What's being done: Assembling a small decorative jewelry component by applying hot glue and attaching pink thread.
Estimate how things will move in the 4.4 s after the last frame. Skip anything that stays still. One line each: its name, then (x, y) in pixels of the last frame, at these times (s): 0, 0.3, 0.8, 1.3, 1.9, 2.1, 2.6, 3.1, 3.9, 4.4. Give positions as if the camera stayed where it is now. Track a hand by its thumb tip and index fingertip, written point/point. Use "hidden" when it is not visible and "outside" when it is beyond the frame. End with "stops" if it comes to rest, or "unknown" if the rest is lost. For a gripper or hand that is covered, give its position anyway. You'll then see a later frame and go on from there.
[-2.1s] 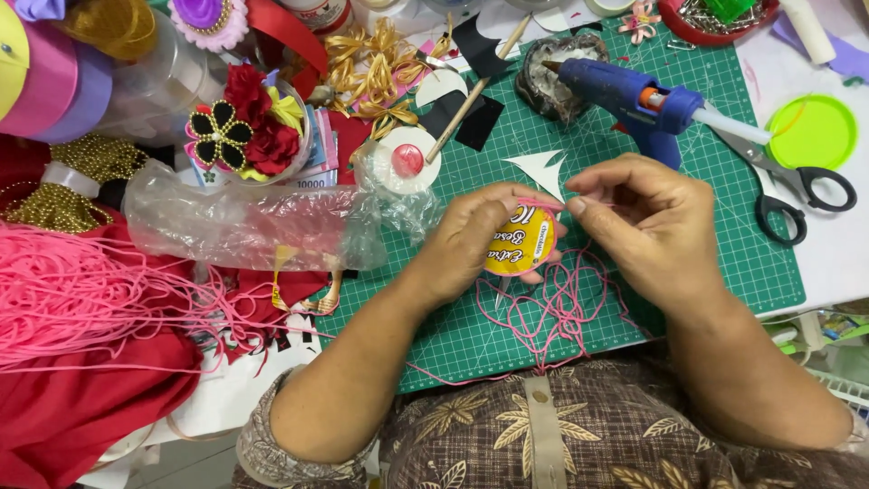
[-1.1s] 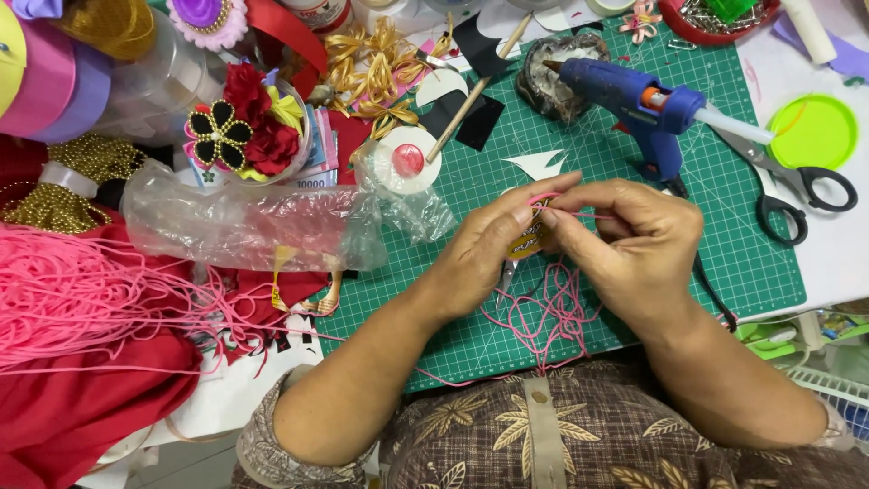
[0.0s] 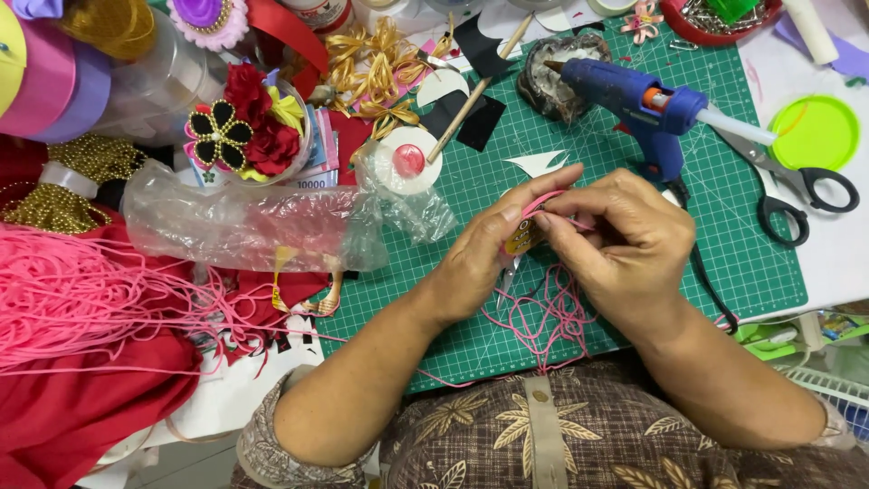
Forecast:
yellow printed cardboard disc: (525, 231) (526, 231) (531, 227) (534, 228) (538, 240) (539, 247) (542, 240) (544, 239) stops
left hand: (522, 208)/(572, 170) (526, 209)/(571, 171) (529, 216)/(572, 171) (530, 216)/(576, 177) (535, 226)/(577, 186) (535, 224)/(578, 186) (540, 227)/(573, 199) (533, 223)/(568, 206) stops
right hand: (541, 207)/(552, 209) (539, 205)/(555, 212) (540, 209)/(557, 218) (547, 208)/(567, 215) (545, 209)/(568, 211) (547, 208)/(571, 211) (547, 211)/(575, 205) (545, 207)/(579, 203) (557, 204)/(581, 200) (562, 204)/(579, 203)

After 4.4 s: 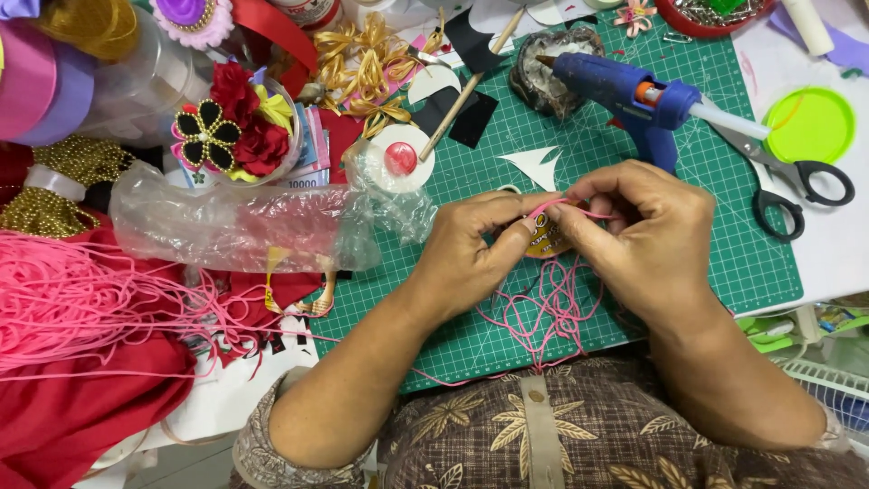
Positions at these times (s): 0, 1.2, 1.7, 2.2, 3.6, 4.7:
left hand: (533, 219)/(562, 201) (535, 216)/(550, 206) (532, 215)/(547, 204) (539, 214)/(552, 205) (536, 218)/(543, 204) (523, 210)/(532, 207)
right hand: (554, 200)/(571, 199) (547, 200)/(568, 203) (555, 198)/(577, 206) (558, 201)/(581, 198) (548, 209)/(556, 209) (549, 207)/(552, 200)

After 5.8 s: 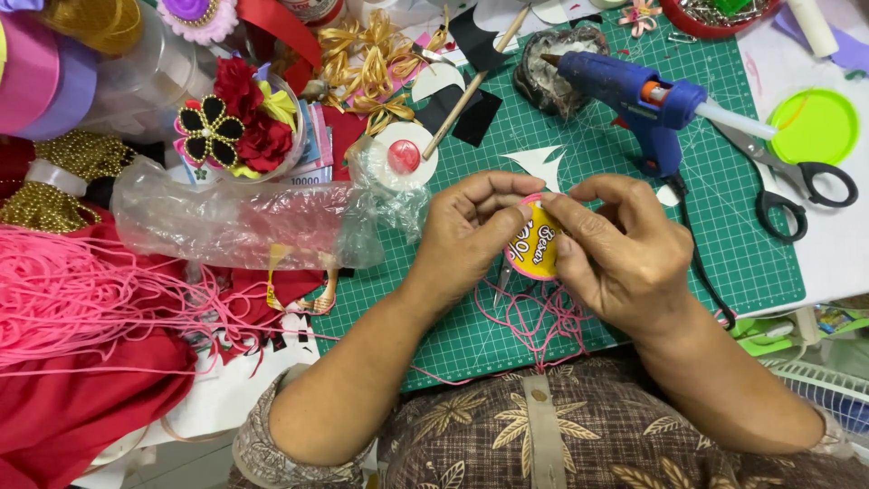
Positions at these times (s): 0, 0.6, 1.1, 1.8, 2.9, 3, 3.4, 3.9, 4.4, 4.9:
left hand: (527, 211)/(540, 188) (524, 213)/(527, 211) (530, 216)/(534, 209) (538, 220)/(541, 218) (531, 218)/(535, 215) (526, 212)/(526, 208) (538, 215)/(539, 201) (531, 218)/(536, 213) (530, 224)/(534, 180) (530, 212)/(531, 166)
right hand: (561, 238)/(553, 195) (559, 212)/(571, 197) (555, 206)/(561, 204) (550, 209)/(554, 215) (580, 196)/(556, 206) (569, 205)/(562, 197) (561, 212)/(558, 212) (551, 221)/(552, 213) (558, 214)/(554, 217) (562, 217)/(560, 209)

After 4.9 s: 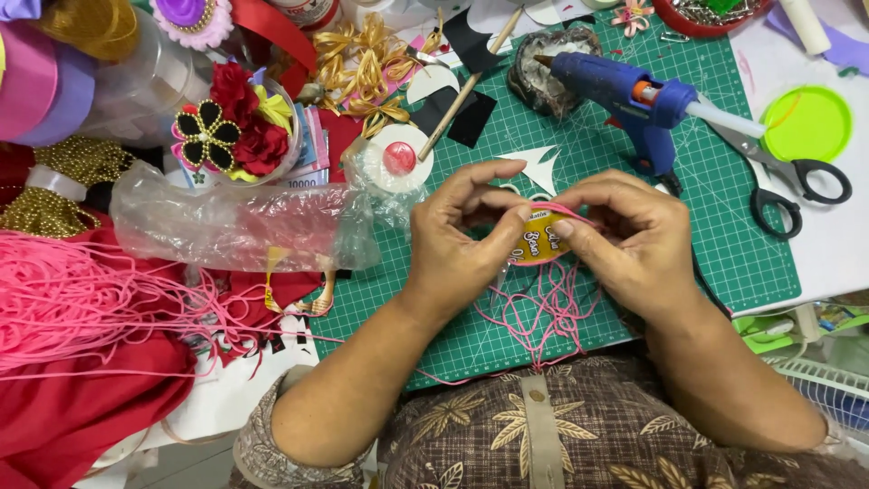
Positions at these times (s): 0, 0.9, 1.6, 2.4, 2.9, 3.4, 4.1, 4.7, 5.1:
yellow printed cardboard disc: (536, 234) (535, 203) (532, 195) (523, 189) stops
blue hot glue gun: (629, 96) (629, 96) (625, 100) (652, 230) (633, 229) (639, 224) (640, 223) (635, 224) (647, 223)
left hand: (523, 211)/(523, 165) (526, 209)/(520, 153) (525, 200)/(511, 151) (520, 194)/(517, 156) stops
right hand: (555, 216)/(553, 207) (556, 224)/(553, 216) (605, 161)/(617, 119) (633, 249)/(643, 230) (616, 251)/(632, 232) (624, 247)/(643, 231) (624, 247)/(645, 234) (618, 249)/(635, 237) (631, 246)/(653, 234)

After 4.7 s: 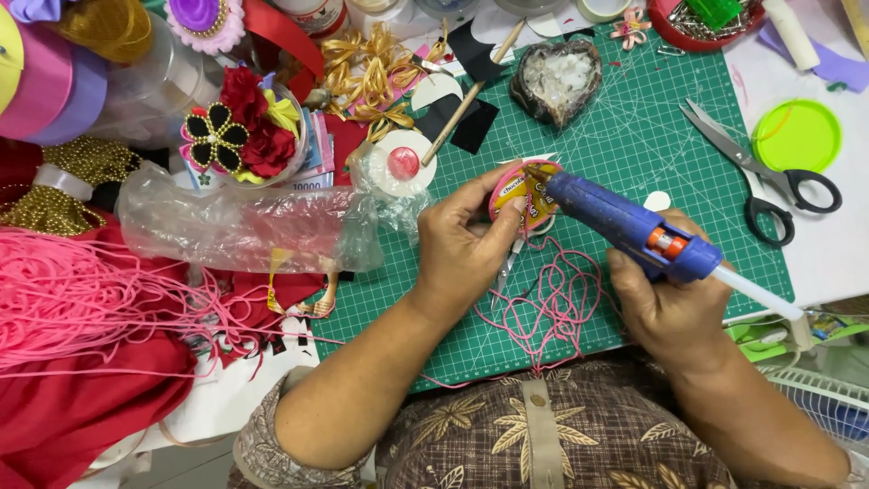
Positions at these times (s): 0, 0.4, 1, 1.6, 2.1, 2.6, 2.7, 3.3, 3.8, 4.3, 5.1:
yellow printed cardboard disc: (525, 194) (524, 194) (505, 181) (507, 180) (531, 212) (532, 216) (530, 216) (540, 255) (514, 204) (442, 39) (466, 58)
length of pink cord: (551, 296) (550, 296) (554, 299) (544, 307) (551, 300) (550, 305) (555, 302) (559, 312) (568, 313) (570, 330) (549, 294)
blue hot glue gun: (633, 228) (644, 228) (643, 89) (625, 112) (625, 112) (625, 112) (625, 112) (625, 112) (625, 112) hidden hidden
left hand: (520, 202)/(521, 166) (520, 201)/(517, 164) (500, 190)/(486, 143) (501, 186)/(486, 151) (522, 212)/(523, 167) (523, 211)/(526, 170) (521, 212)/(526, 172) (533, 253)/(553, 217) (512, 186)/(521, 159) outside (461, 2)/outside
right hand: (616, 254)/(632, 242) (629, 251)/(649, 239) (632, 120)/(628, 114) (525, 252)/(571, 201) (607, 201)/(604, 192) (564, 247)/(609, 223) (588, 242)/(626, 211) (579, 240)/(585, 234) (556, 167)/(556, 167) outside outside

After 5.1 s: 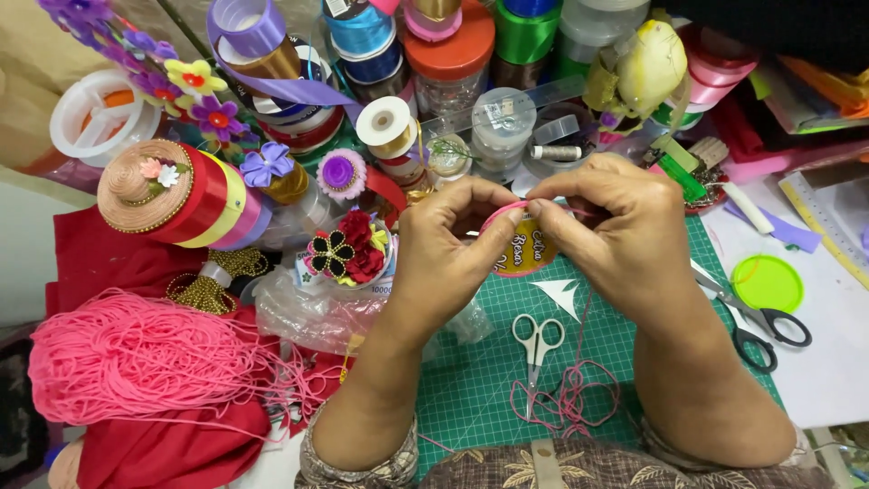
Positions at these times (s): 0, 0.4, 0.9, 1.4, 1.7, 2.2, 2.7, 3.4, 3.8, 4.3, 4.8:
yellow printed cardboard disc: (520, 239) (517, 239) (510, 233) (508, 235) (507, 230) (509, 229) (513, 233) (508, 222) (515, 228) (518, 239) (517, 244)
left hand: (519, 213)/(517, 208) (515, 206)/(522, 203) (501, 194)/(506, 200) (502, 194)/(506, 201) (502, 193)/(503, 196) (506, 197)/(507, 199) (511, 198)/(513, 205) (500, 187)/(499, 194) (504, 196)/(508, 197) (515, 211)/(518, 215) (516, 215)/(518, 208)

